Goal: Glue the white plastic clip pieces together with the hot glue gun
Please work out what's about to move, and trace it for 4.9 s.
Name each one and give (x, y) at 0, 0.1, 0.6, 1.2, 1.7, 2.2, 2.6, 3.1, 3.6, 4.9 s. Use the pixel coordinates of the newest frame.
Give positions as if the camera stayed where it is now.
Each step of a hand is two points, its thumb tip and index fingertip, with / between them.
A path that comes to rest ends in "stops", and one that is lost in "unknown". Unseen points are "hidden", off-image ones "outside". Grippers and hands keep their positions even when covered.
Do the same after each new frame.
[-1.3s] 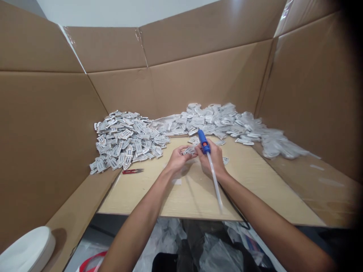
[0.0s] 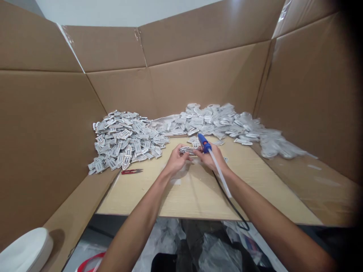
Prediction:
blue hot glue gun: (204, 144) (204, 143) (201, 144) (199, 148) (198, 147) (198, 147) (194, 148) (202, 144) (200, 147) (191, 154)
white slotted plastic clip: (187, 150) (187, 151) (185, 148) (179, 145) (181, 147) (181, 146) (178, 147) (181, 146) (183, 151) (183, 153)
left hand: (195, 150)/(189, 150) (194, 148)/(188, 150) (192, 147)/(183, 145) (186, 150)/(182, 147) (187, 152)/(184, 148) (186, 152)/(184, 148) (183, 151)/(181, 150) (181, 147)/(179, 149) (185, 146)/(179, 150) (187, 150)/(181, 151)
right hand: (193, 150)/(199, 151) (192, 151)/(198, 151) (193, 148)/(198, 150) (192, 148)/(196, 161) (192, 147)/(198, 161) (191, 148)/(199, 160) (190, 151)/(195, 154) (195, 144)/(197, 156) (194, 146)/(198, 160) (191, 155)/(195, 157)

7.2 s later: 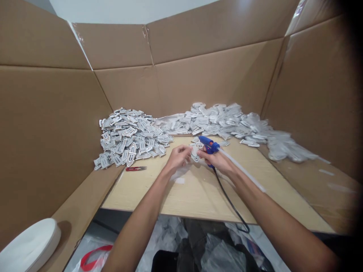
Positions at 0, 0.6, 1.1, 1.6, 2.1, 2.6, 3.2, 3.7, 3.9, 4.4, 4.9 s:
blue hot glue gun: (209, 145) (222, 140) (218, 142) (212, 146) (206, 149) (202, 147) (206, 145) (212, 141) (210, 141) (206, 143) (204, 144)
white slotted plastic clip: hidden hidden hidden hidden hidden (191, 147) (182, 147) (189, 149) (192, 150) stops
left hand: (193, 146)/(192, 153) (195, 152)/(191, 158) (160, 130)/(158, 131) (188, 144)/(186, 147) (190, 147)/(189, 151) (196, 148)/(194, 152) (189, 152)/(185, 147) (198, 157)/(193, 149) (201, 160)/(197, 148) (200, 162)/(196, 146) (202, 156)/(198, 149)
right hand: (196, 151)/(204, 155) (207, 139)/(213, 146) (206, 145)/(209, 151) (213, 153)/(214, 149) (203, 161)/(205, 157) (195, 158)/(195, 152) (201, 155)/(202, 150) (198, 148)/(203, 147) (197, 148)/(201, 146) (198, 150)/(201, 148) (198, 154)/(200, 150)

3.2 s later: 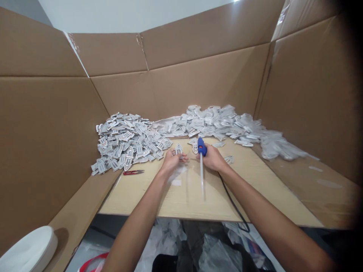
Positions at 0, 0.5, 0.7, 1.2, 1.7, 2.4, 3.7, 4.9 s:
blue hot glue gun: (202, 147) (206, 142) (205, 143) (201, 145) (199, 146) (196, 150) (190, 151) (198, 149)
white slotted plastic clip: (179, 150) (185, 151) (188, 152) (190, 153) (189, 152) (179, 149) (178, 147) (182, 154)
left hand: (185, 154)/(182, 149) (194, 159)/(189, 151) (196, 162)/(193, 150) (196, 164)/(192, 148) (198, 158)/(194, 151) (188, 153)/(183, 148) (185, 152)/(181, 146) (184, 149)/(181, 153)
right hand: (198, 156)/(198, 151) (193, 150)/(198, 149) (193, 150)/(197, 148) (194, 152)/(196, 150) (194, 155)/(196, 152) (191, 151)/(195, 163) (192, 157)/(192, 156) (192, 149)/(196, 161)

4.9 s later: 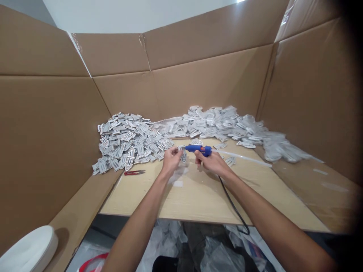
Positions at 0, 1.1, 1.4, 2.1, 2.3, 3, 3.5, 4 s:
blue hot glue gun: (200, 150) (198, 148) (202, 147) (194, 151) (194, 151) (185, 161) (194, 147) (195, 145)
white slotted plastic clip: (183, 155) (180, 157) (168, 149) hidden hidden hidden hidden hidden
white slotted plastic clip: hidden hidden hidden hidden hidden hidden (181, 148) (189, 154)
left hand: (185, 149)/(182, 153) (182, 154)/(181, 158) (168, 145)/(164, 145) (175, 157)/(180, 152) (177, 158)/(182, 153) (169, 144)/(167, 146) (186, 151)/(183, 150) (195, 159)/(194, 156)
right hand: (193, 150)/(197, 162) (197, 153)/(197, 154) (200, 150)/(201, 152) (198, 158)/(194, 153) (198, 158)/(194, 154) (185, 170)/(186, 164) (188, 156)/(191, 155) (193, 155)/(197, 152)

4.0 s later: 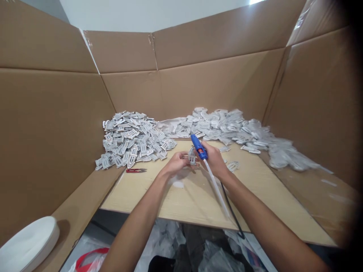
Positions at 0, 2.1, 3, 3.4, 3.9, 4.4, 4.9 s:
white slotted plastic clip: (192, 155) (190, 158) (192, 154) (192, 153) (191, 155) (185, 154) (181, 150)
left hand: (198, 161)/(197, 158) (200, 159)/(197, 159) (198, 155)/(196, 158) (197, 153)/(196, 156) (198, 154)/(195, 157) (193, 153)/(186, 151) (187, 153)/(181, 147)

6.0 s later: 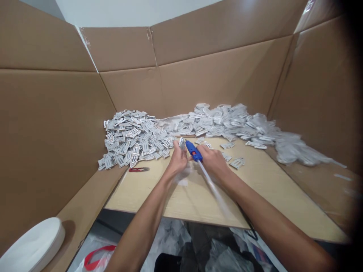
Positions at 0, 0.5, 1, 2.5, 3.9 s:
blue hot glue gun: (193, 151) (207, 142) (203, 147) (201, 144) (210, 146)
white slotted plastic clip: (182, 144) (184, 149) (186, 152) (186, 153) hidden
left hand: (191, 150)/(183, 147) (185, 146)/(180, 151) (188, 146)/(183, 151) (187, 149)/(185, 154) (188, 156)/(191, 154)
right hand: (192, 154)/(196, 154) (201, 142)/(202, 152) (198, 146)/(202, 159) (198, 148)/(201, 151) (208, 155)/(209, 149)

